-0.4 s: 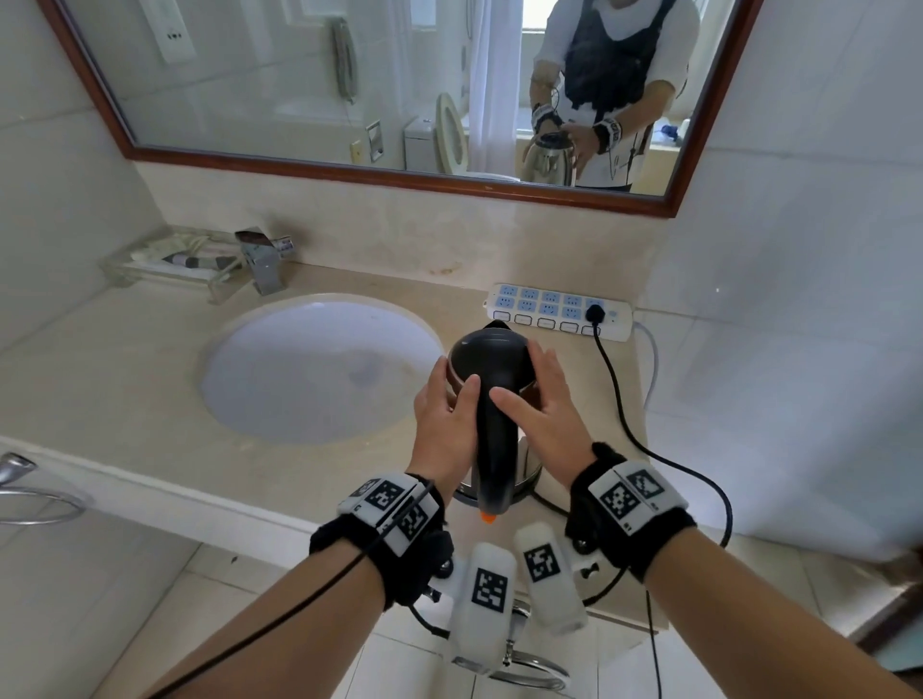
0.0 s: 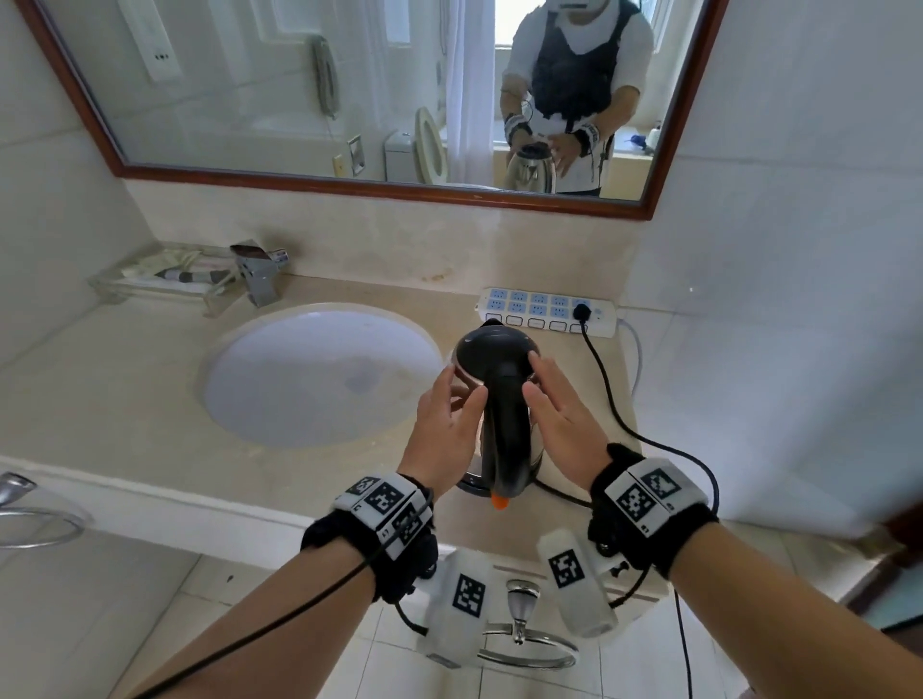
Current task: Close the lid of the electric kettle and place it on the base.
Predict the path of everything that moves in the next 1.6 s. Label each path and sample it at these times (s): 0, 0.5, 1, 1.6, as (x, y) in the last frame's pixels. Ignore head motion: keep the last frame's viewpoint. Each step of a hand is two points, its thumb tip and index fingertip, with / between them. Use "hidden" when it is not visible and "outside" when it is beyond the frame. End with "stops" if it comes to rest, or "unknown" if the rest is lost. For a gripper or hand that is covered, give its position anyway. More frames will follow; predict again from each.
steel electric kettle with black lid and handle: (496, 405) (474, 418) stops
left hand: (483, 381)/(479, 362) (434, 471)/(428, 429) (430, 488)/(421, 444) (432, 494)/(422, 450)
right hand: (515, 378)/(519, 351) (479, 521)/(503, 481) (465, 543)/(492, 487) (458, 532)/(481, 503)

